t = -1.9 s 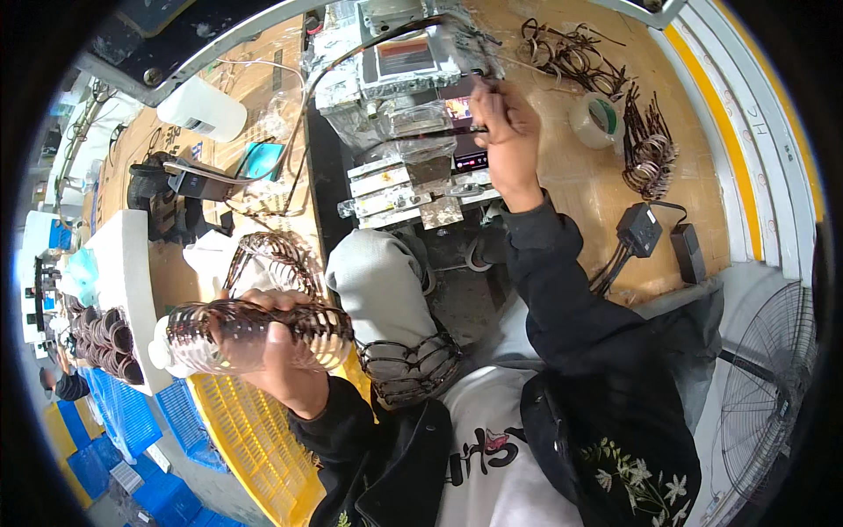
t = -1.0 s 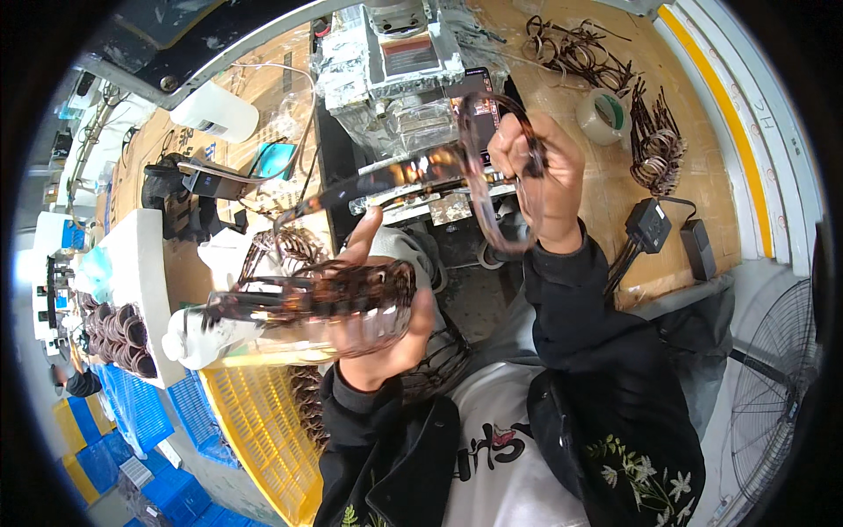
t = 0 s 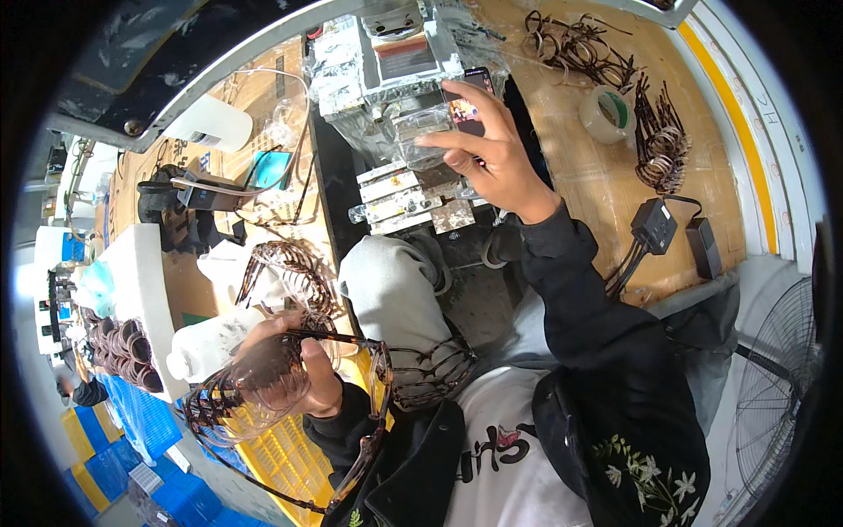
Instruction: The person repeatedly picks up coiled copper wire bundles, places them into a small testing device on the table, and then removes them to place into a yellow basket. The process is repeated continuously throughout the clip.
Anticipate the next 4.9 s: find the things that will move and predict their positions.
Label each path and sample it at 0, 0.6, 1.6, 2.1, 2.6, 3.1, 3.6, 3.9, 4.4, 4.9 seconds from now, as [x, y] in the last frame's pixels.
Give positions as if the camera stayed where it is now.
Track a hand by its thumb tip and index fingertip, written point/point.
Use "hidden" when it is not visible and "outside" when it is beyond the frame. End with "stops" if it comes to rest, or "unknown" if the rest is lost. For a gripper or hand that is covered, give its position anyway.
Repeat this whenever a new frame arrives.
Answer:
large stack of tortoiseshell eyeglass frames: [250, 386] [253, 340] [308, 201] [301, 186] [304, 267] [299, 296] [271, 332] [241, 349] [280, 356] [319, 332]
tortoiseshell eyeglass frame: [349, 422] [365, 387] [447, 82] [437, 84] [441, 272] [413, 299] hidden hidden hidden hidden
tortoiseshell eyeglass frame: hidden hidden hidden hidden hidden hidden [419, 348] [415, 285] [444, 76] [525, 266]
left hand: [305, 338]/[269, 326] [329, 298]/[260, 292] [382, 223]/[364, 165] [376, 205]/[364, 154] [259, 297]/[304, 198] [396, 327]/[280, 211] [279, 341]/[218, 278] [235, 364]/[187, 309] [291, 383]/[237, 306] [267, 346]/[297, 265]
right hand: [441, 158]/[428, 145] [485, 204]/[479, 154] [468, 100]/[452, 115] [465, 102]/[450, 107] [512, 230]/[503, 215] [438, 265]/[429, 249] [446, 337]/[452, 323] [463, 264]/[454, 252] [473, 89]/[458, 102] [514, 208]/[506, 206]

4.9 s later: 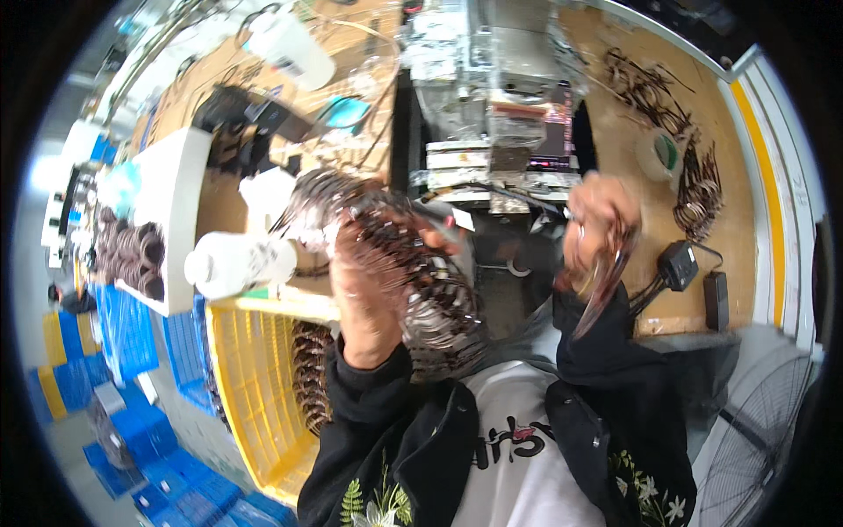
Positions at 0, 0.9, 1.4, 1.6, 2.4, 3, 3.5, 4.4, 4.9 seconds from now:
large stack of tortoiseshell eyeglass frames: [389, 257] [315, 337] [324, 368] [363, 344] hidden hidden hidden hidden hidden
small bunch of tortoiseshell eyeglass frames: [445, 353] [445, 353] [445, 353] [445, 353] [445, 353] [445, 353] [445, 353] [445, 353] [447, 312]
tortoiseshell eyeglass frame: hidden hidden hidden hidden [699, 227] [720, 236] [656, 250] [350, 368] [402, 340]
left hand: [335, 253]/[380, 190] [404, 403]/[336, 305] [335, 360]/[332, 363] [372, 321]/[370, 324] [363, 318]/[360, 318] [302, 365]/[301, 363] [435, 381]/[439, 364] [405, 306]/[410, 297] [428, 340]/[396, 308]
right hand: [586, 199]/[583, 193] [442, 333]/[391, 327] [476, 281]/[467, 259] [497, 273]/[491, 253] [702, 248]/[706, 243] [739, 234]/[738, 230] [665, 309]/[673, 300] [512, 353]/[497, 333] [483, 302]/[479, 288]

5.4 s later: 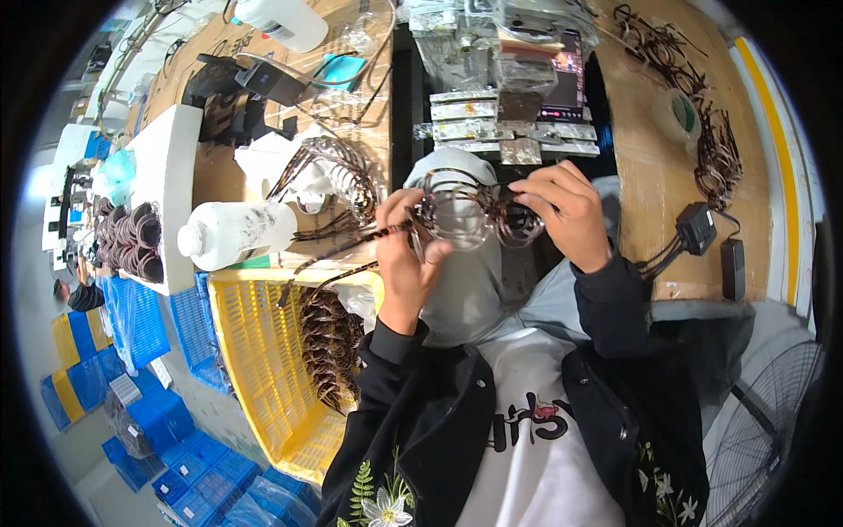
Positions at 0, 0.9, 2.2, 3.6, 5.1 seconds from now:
small bunch of tortoiseshell eyeglass frames: [481, 211] [474, 212] [480, 192] hidden hidden
tortoiseshell eyeglass frame: [369, 248] [364, 250] [362, 188] hidden hidden
tortoiseshell eyeglass frame: hidden [592, 202] [517, 160] hidden hidden
tortoiseshell eyeglass frame: hidden hidden hidden [480, 184] [554, 26]
small stack of tortoiseshell eyeglass frames: hidden hidden hidden [308, 204] [308, 236]
left hand: [463, 240]/[417, 192] [456, 234]/[417, 187] [240, 256]/[386, 117] [301, 236]/[334, 160] [340, 262]/[328, 189]
right hand: [525, 199]/[522, 185] [627, 161]/[620, 155] [567, 122]/[566, 104] [577, 48]/[562, 37] [572, 43]/[561, 45]

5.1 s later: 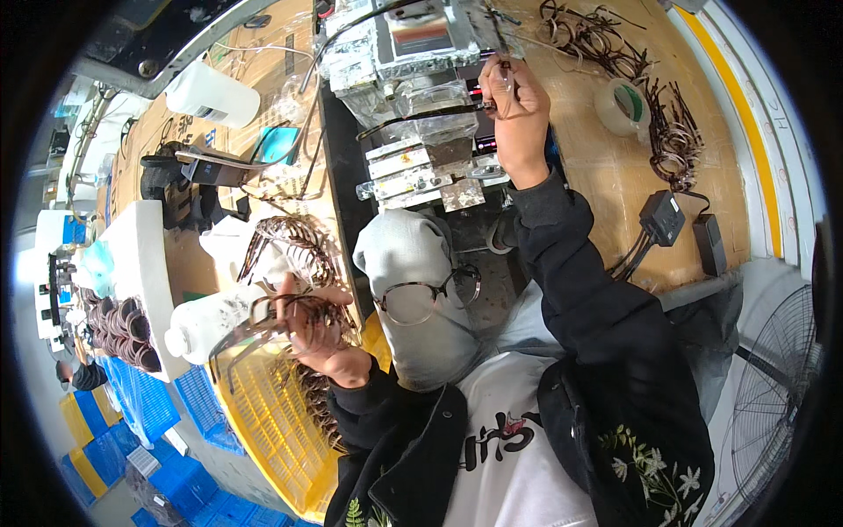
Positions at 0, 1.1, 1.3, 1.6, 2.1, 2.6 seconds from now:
tortoiseshell eyeglass frame: [432, 295] [434, 300] [487, 237] [468, 62] [493, 94] hidden
small stack of tortoiseshell eyeglass frames: [274, 329] [286, 304] [261, 318] [292, 315] [304, 298] [317, 391]
left hand: [305, 353]/[285, 278] [316, 280]/[269, 251] [290, 302]/[245, 278] [328, 302]/[283, 270] [264, 310]/[294, 260] [391, 353]/[292, 345]
right hand: [493, 69]/[483, 73] [471, 284]/[467, 267] [540, 198]/[536, 192] [497, 71]/[486, 85] [510, 111]/[498, 106] [375, 312]/[366, 304]

